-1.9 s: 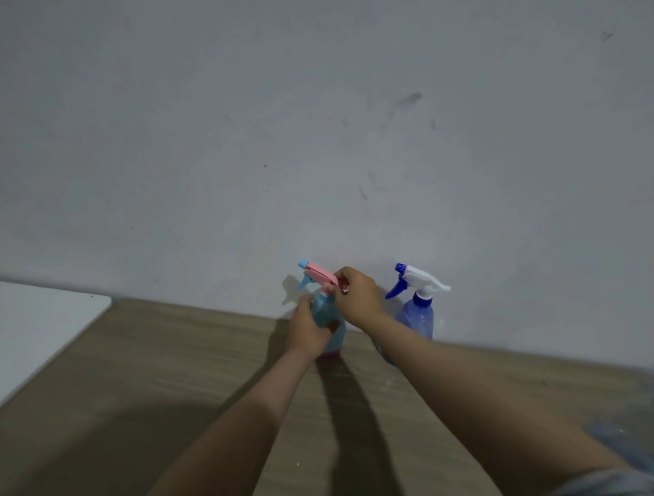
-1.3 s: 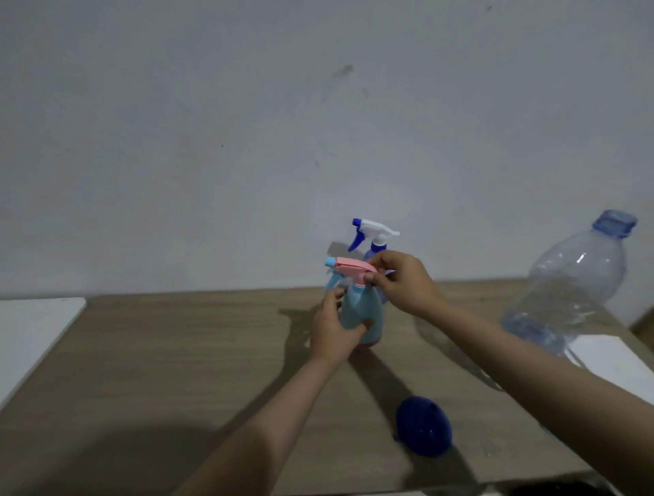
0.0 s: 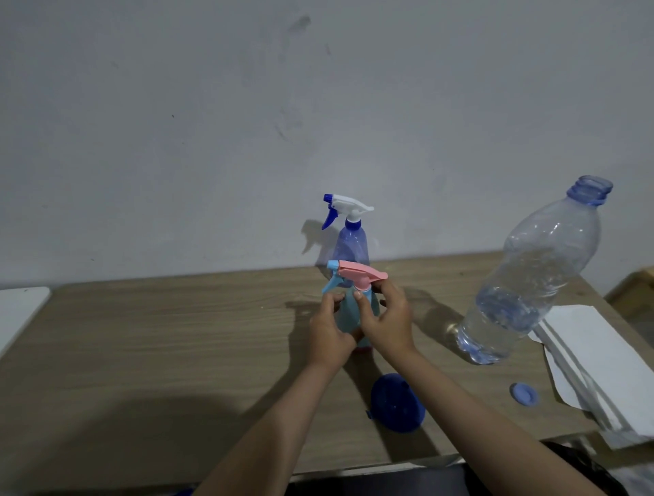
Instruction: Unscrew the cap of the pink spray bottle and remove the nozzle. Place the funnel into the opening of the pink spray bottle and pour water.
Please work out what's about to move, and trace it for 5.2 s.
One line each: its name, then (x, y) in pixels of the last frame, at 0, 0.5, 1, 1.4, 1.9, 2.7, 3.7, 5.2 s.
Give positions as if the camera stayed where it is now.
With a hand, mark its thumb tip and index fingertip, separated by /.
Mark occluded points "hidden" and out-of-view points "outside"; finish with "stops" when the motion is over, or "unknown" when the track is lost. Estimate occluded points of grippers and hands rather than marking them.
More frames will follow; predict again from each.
pink and blue spray nozzle: (357, 274) (357, 274) (357, 273) (355, 273) (358, 275) (363, 279) (420, 189) (415, 341)
right hand: (356, 293)/(361, 279) (359, 295)/(364, 282) (354, 296)/(367, 281) (354, 295)/(367, 281) (359, 291)/(362, 279) (362, 302)/(362, 279) (421, 219)/(436, 209) (396, 421)/(392, 368)

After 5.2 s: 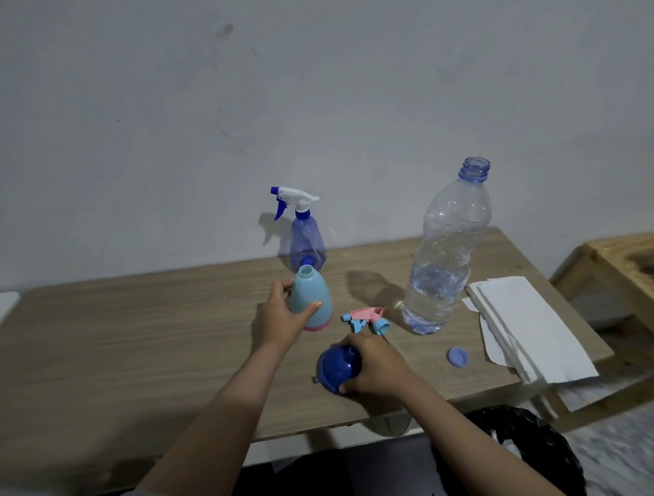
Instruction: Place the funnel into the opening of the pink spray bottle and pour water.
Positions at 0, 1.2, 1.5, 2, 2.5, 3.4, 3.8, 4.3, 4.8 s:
dark blue funnel: (339, 368) (323, 233) (320, 238) (314, 248) (304, 259) stops
large clear plastic water bottle: (448, 248) (448, 248) (448, 248) (448, 248) (448, 248) (445, 255) (430, 252) (413, 249) (408, 247)
left hand: (322, 305)/(296, 286) (320, 305)/(296, 290) (321, 303)/(296, 287) (321, 302)/(296, 285) (317, 305)/(296, 283) (327, 270)/(289, 241) (327, 270)/(284, 237) (328, 271)/(293, 239) (326, 270)/(291, 241)
right hand: (339, 388)/(338, 343) (310, 242)/(329, 226) (307, 241)/(325, 229) (297, 259)/(320, 232) (290, 281)/(312, 235) (432, 238)/(502, 192) (421, 222)/(461, 173) (389, 218)/(420, 140) (381, 214)/(406, 132)

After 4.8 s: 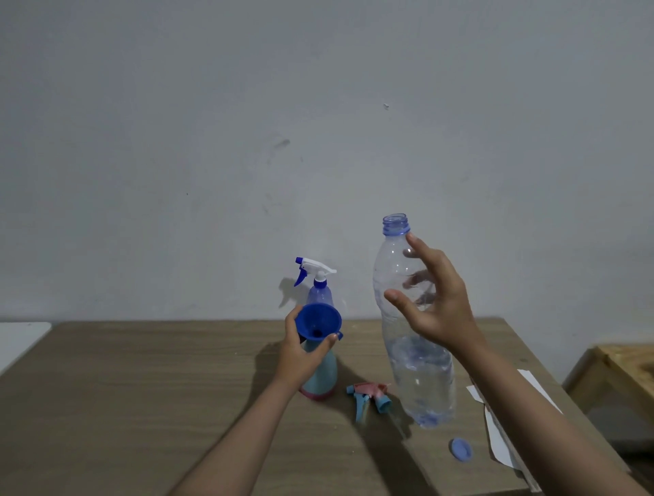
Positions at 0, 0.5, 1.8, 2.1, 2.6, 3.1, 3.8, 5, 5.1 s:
large clear plastic water bottle: (412, 322) (431, 394) (447, 402) (451, 403) (448, 403) (442, 403) (435, 329) (452, 331) (452, 331)
left hand: (337, 336)/(309, 305) (334, 335)/(304, 306) (332, 336)/(304, 306) (333, 335)/(305, 307) (333, 335)/(306, 306) (334, 336)/(306, 306) (335, 338)/(307, 308) (337, 349)/(290, 310) (335, 358)/(304, 322)
right hand: (390, 290)/(413, 231) (361, 341)/(351, 290) (356, 355)/(338, 313) (358, 353)/(339, 312) (359, 356)/(341, 314) (354, 351)/(340, 304) (413, 297)/(436, 250) (314, 324)/(318, 283) (301, 331)/(311, 282)

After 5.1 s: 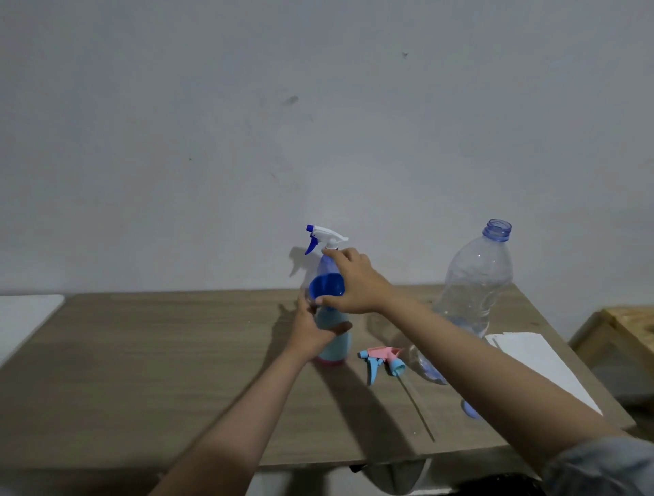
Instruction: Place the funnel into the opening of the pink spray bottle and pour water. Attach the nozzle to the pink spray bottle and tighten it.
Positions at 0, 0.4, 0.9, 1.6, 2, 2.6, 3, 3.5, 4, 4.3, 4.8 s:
pink and blue spray nozzle: (382, 357) (382, 357) (382, 357) (382, 357) (380, 357) (379, 321) (379, 231) (346, 251) (329, 295) (327, 295) (334, 289)
dark blue funnel: (327, 288) (325, 286) (376, 347) (337, 408) stops
left hand: (351, 325)/(318, 290) (344, 332)/(323, 314) stops
right hand: (317, 298)/(325, 249) (313, 302)/(316, 263) (363, 348)/(382, 327) (327, 429)/(347, 394) (388, 361)/(397, 348) (387, 328)/(399, 306) (371, 246)/(394, 236) (343, 265)/(361, 250) (328, 306)/(341, 287) (329, 312)/(334, 289) (328, 313)/(335, 299)

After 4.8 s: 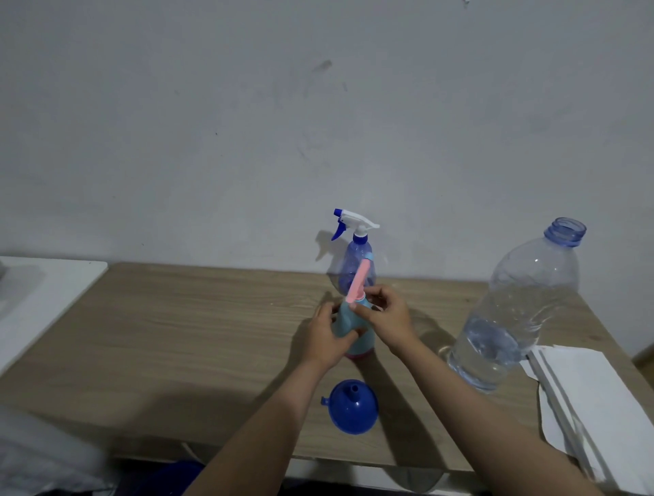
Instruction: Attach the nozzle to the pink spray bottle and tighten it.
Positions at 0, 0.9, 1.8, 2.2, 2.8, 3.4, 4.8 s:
light blue spray bottle with pink base: (355, 327) (355, 326) (350, 326) (349, 327) (349, 326) (334, 321) (281, 431)
pink and blue spray nozzle: (359, 281) (361, 280) (360, 282) (361, 282) (361, 281) (345, 274) (255, 347)
left hand: (364, 329)/(344, 306) (365, 331)/(345, 308) (362, 331)/(344, 308) (361, 332)/(345, 308) (358, 332)/(344, 311) (306, 354)/(285, 332) (222, 410)/(196, 368)
right hand: (350, 307)/(358, 292) (347, 304)/(362, 291) (347, 303)/(359, 293) (346, 300)/(358, 296) (347, 301)/(365, 297) (332, 265)/(336, 269) (242, 349)/(250, 359)

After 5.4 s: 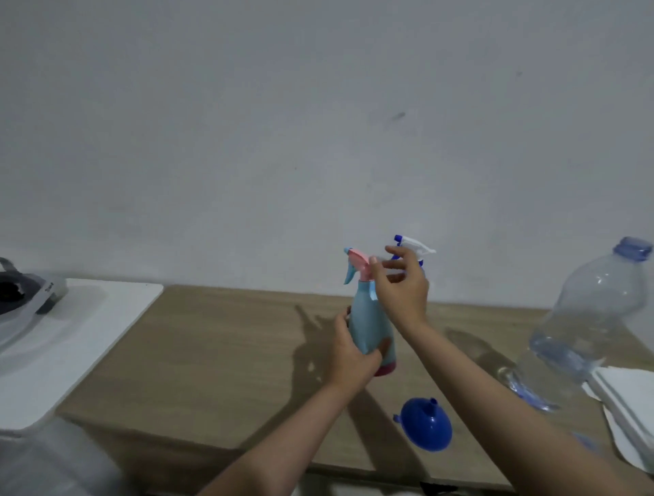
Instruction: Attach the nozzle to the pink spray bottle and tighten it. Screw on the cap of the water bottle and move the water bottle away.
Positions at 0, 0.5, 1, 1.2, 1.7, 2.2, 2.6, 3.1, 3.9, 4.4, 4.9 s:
light blue spray bottle with pink base: (372, 329) (347, 286) (349, 288) stops
pink and blue spray nozzle: (359, 263) (337, 241) (343, 248) (346, 251) stops
large clear plastic water bottle: (577, 325) (577, 325) (577, 325) (577, 325) (577, 325) (577, 325) (569, 319) (561, 320) stops
small blue bottle cap: (586, 442) hidden hidden hidden hidden hidden (584, 440) outside outside (639, 243) (640, 246)
left hand: (390, 341)/(357, 310) (362, 292)/(335, 276) (356, 293)/(336, 279) (362, 295)/(337, 282) (376, 304)/(344, 281) (518, 350)/(474, 305) (627, 343)/(550, 302) (613, 340)/(556, 310) (621, 339)/(559, 308) stops
right hand: (373, 257)/(384, 253) (353, 248)/(352, 247) (359, 254)/(358, 253) (362, 255)/(361, 254) (379, 281)/(379, 264) (519, 407)/(516, 396) (567, 438)/(563, 426) outside (618, 247)/(632, 232) (614, 243)/(624, 233) (607, 244)/(618, 239)

